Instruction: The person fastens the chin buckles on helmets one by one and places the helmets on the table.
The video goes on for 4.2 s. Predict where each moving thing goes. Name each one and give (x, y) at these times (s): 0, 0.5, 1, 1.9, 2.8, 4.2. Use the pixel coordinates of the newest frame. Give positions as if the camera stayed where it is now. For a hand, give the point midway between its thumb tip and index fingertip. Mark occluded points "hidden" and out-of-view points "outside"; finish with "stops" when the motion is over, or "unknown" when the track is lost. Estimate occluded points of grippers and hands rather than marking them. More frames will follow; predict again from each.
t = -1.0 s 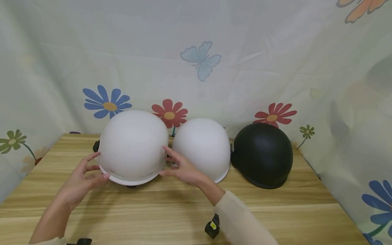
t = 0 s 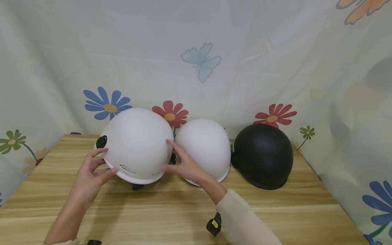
white helmet with red chin buckle: (136, 146) (135, 146) (135, 146) (138, 146) (139, 149) (145, 148)
left hand: (113, 157) (112, 156) (112, 155) (116, 152) (116, 154) (126, 156)

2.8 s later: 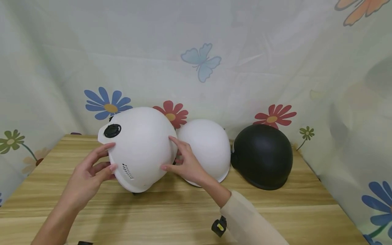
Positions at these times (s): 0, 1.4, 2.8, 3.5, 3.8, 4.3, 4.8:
left hand: (117, 153) (126, 156) (143, 175) (145, 181) (146, 183) (141, 180) (123, 169)
right hand: (163, 150) (165, 150) (166, 152) (165, 157) (165, 157) (166, 157) (168, 156)

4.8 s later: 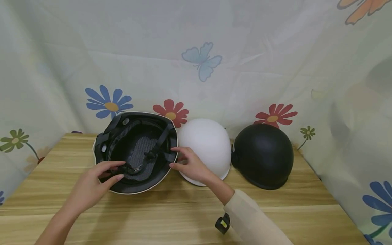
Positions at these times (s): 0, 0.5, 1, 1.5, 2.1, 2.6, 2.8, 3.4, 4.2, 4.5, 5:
left hand: (123, 168) (110, 158) (96, 149) (94, 143) (96, 141) (96, 140) (97, 140) (94, 145) (91, 151) (89, 154) (84, 154)

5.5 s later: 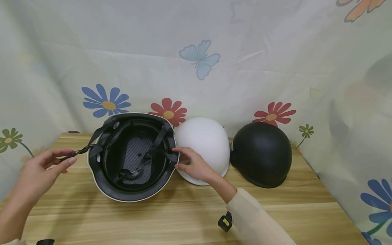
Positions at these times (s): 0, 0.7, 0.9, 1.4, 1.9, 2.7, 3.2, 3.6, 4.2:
left hand: (75, 154) (85, 150) (90, 151) (101, 154) (104, 151) (98, 145) (95, 151) stops
right hand: (170, 157) (171, 157) (171, 157) (171, 157) (172, 158) (171, 157) (170, 156) (169, 154) (172, 148)

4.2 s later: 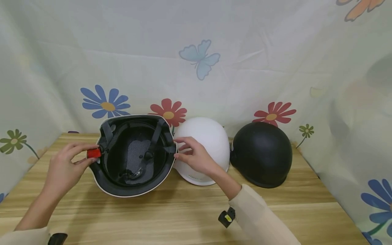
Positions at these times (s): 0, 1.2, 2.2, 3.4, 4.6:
white helmet with red chin buckle: (134, 154) (135, 157) (138, 160) stops
left hand: (96, 153) (96, 160) (99, 164) (103, 167) (103, 168)
right hand: (171, 147) (151, 163) (145, 172) (135, 178) (136, 181)

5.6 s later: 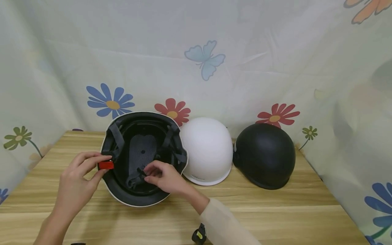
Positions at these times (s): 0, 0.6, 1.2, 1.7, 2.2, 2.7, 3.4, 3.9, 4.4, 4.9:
white helmet with red chin buckle: (143, 158) (141, 156) (139, 154) (139, 151) stops
left hand: (108, 163) (108, 163) (108, 164) (110, 163) (109, 160) (115, 160) (126, 163) (129, 166) stops
right hand: (144, 174) (152, 170) (157, 169) (163, 164) (170, 159) (175, 162) (176, 163) (175, 167) (173, 166) (174, 170)

